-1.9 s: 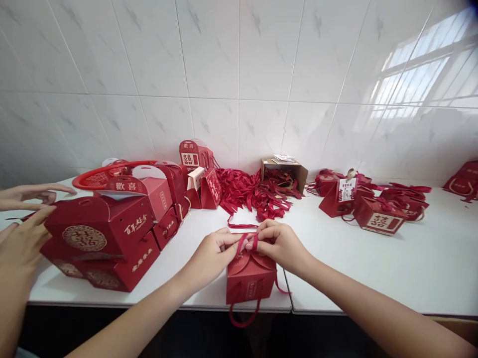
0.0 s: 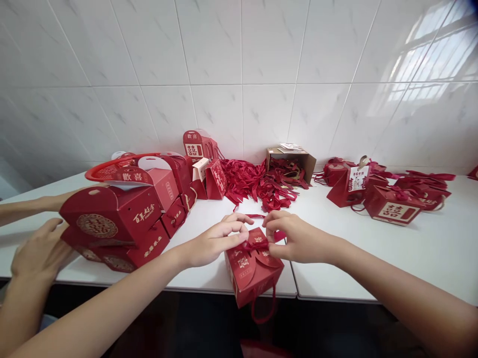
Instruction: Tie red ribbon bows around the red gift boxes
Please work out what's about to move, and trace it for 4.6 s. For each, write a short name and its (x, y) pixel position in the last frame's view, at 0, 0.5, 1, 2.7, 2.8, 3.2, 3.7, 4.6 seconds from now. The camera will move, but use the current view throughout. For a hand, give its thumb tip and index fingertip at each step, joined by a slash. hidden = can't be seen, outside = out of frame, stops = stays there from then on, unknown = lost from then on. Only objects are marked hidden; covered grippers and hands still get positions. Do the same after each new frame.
red gift box with rope handle: (254, 268) (260, 262) (263, 261) (373, 181) stops
red floral triangular gift box: (217, 179) (217, 179) (216, 177) (245, 183) (245, 183) (245, 183) (245, 183) (241, 189)
red leather handle strap: hidden hidden hidden (277, 153) (274, 155) (276, 155) (276, 157) (267, 172)
long loose red ribbon: hidden hidden hidden hidden hidden (306, 187) (256, 214) (256, 214)
left hand: (245, 234)/(245, 250) (239, 240)/(230, 246) (230, 198)/(224, 188) (224, 131)/(219, 109) unknown
right hand: (272, 247)/(275, 250) (281, 243)/(280, 237) (276, 285)/(251, 241) (279, 155)/(278, 152) (275, 156)/(273, 155) (281, 152)/(271, 152) (290, 152)/(289, 148) (277, 169)/(276, 165)

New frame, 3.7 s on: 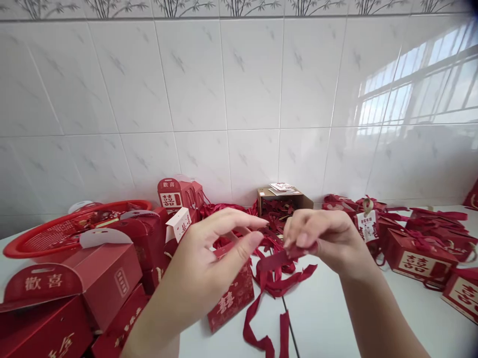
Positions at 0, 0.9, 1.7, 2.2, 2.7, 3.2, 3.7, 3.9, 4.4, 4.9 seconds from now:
red floral triangular gift box: (232, 295) (225, 289) (256, 234) (256, 240) (270, 231) (268, 228) (264, 234) (265, 235) (264, 239) (255, 246)
red leather handle strap: (280, 259) (266, 285) (262, 229) (265, 237) (275, 221) (220, 208) (251, 232) (251, 234) (256, 246) (255, 245)
left hand: (259, 236)/(270, 228) (245, 269)/(244, 243) (241, 209)/(240, 214) (250, 224)/(252, 230) (256, 220)/(252, 227) (219, 201)/(215, 206) (244, 235)/(255, 230) (245, 237)/(257, 234) (249, 254)/(264, 255) (246, 243)/(253, 248)
right hand: (302, 244)/(301, 245) (283, 276)/(282, 273) (265, 225)/(271, 224) (265, 224)/(268, 224) (277, 207)/(288, 208) (269, 224)/(278, 226) (260, 242)/(271, 249) (260, 243)/(271, 248) (259, 247)/(272, 248) (260, 242)/(266, 243)

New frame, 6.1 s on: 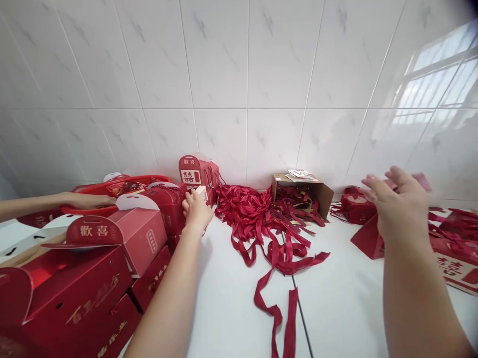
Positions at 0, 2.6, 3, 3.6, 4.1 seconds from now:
cartoon couple triangular gift box: (200, 199) hidden (215, 204) (255, 245) (291, 267)
red leather handle strap: hidden (298, 223) (292, 202) (324, 165) (312, 196)
right hand: (368, 176)/(387, 164) (292, 223)/(291, 221) (294, 206)/(291, 201) (321, 190)/(323, 188) (318, 196)/(320, 195)

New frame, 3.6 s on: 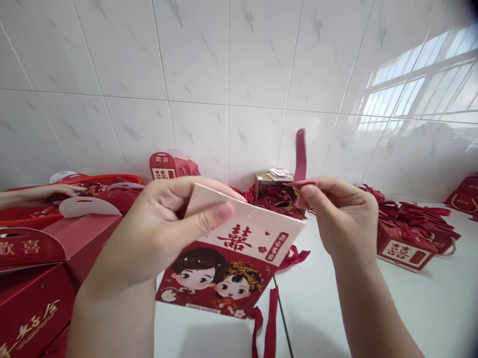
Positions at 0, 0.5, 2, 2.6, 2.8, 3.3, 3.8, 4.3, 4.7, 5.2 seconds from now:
cartoon couple triangular gift box: (228, 254) (264, 277) (245, 281) (270, 229) (276, 227) (284, 216) (298, 208) (285, 235) (295, 231) (295, 239)
red leather handle strap: (300, 164) (289, 196) (280, 216) (294, 214) (298, 211) (289, 201) (292, 191) (247, 275) (257, 275) (258, 259)
left hand: (239, 209)/(243, 204) (282, 241)/(301, 242) (273, 231)/(279, 243) (274, 199)/(282, 193) (280, 205)/(295, 203) (301, 225)/(255, 173) (257, 235)/(251, 212) (253, 237)/(237, 158) (265, 259)/(304, 237) (277, 247)/(304, 245)
right hand: (298, 189)/(300, 188) (294, 196)/(297, 195) (285, 212)/(273, 220) (291, 213)/(297, 212) (292, 211)/(297, 211) (290, 205)/(314, 203) (321, 186)/(345, 189) (293, 263)/(315, 263) (295, 256)/(317, 252) (300, 263)/(323, 262)

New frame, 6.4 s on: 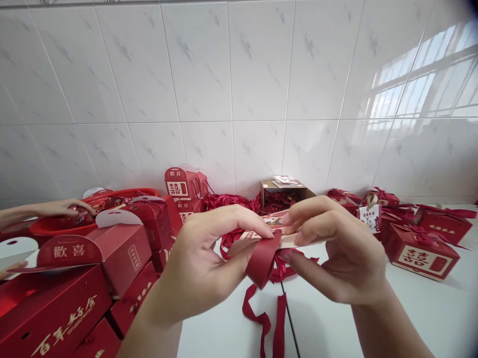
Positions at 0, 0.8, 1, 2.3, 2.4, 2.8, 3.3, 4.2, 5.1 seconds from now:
cartoon couple triangular gift box: (276, 232) (273, 223) (280, 221) (336, 164) (340, 170) hidden hidden (361, 192) (361, 192)
red leather handle strap: (263, 261) (271, 262) (273, 253) (356, 160) hidden hidden hidden hidden hidden
plain red triangular gift box: hidden hidden hidden hidden hidden hidden (194, 213) (280, 234) (217, 211)
left hand: (267, 246)/(279, 241) (272, 253)/(287, 230) (263, 246)/(273, 212) (224, 221)/(212, 212) (220, 219)/(207, 211) (194, 187)/(187, 183) (215, 177)/(211, 174) (267, 196)/(266, 188) (210, 171)/(204, 174)
right hand: (287, 253)/(297, 250) (295, 245)/(306, 251) (296, 238)/(310, 243) (357, 178)/(363, 172) (349, 179)/(356, 170) (344, 178)/(343, 168) (379, 172)/(372, 165) (299, 194)/(298, 181) (287, 186)/(288, 181)

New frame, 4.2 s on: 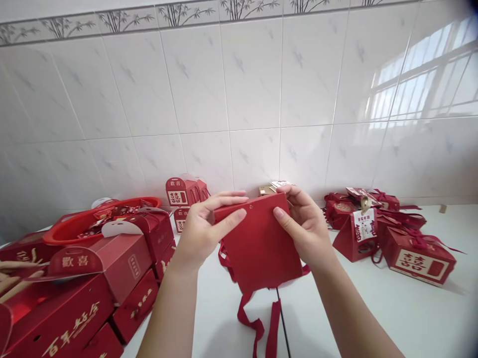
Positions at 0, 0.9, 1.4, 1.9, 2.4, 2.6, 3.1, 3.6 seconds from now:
plain red triangular gift box: (259, 244) (207, 222) (208, 224) (221, 242) (242, 257) (242, 254) (242, 262) (243, 261)
white illustrated wedding card: hidden (280, 184) (281, 176) (297, 183) (256, 214) (253, 223) (255, 235) (255, 234)
left hand: (248, 209)/(249, 200) (199, 185)/(196, 187) (207, 187)/(203, 191) (226, 199)/(225, 206) (230, 194)/(232, 206) (236, 195)/(233, 198) (239, 203)/(245, 206) (238, 204)/(244, 203)
right hand: (277, 207)/(278, 194) (283, 192)/(284, 186) (280, 172)/(284, 169) (306, 186)/(314, 187) (260, 212)/(280, 188) (261, 209)/(268, 206) stops

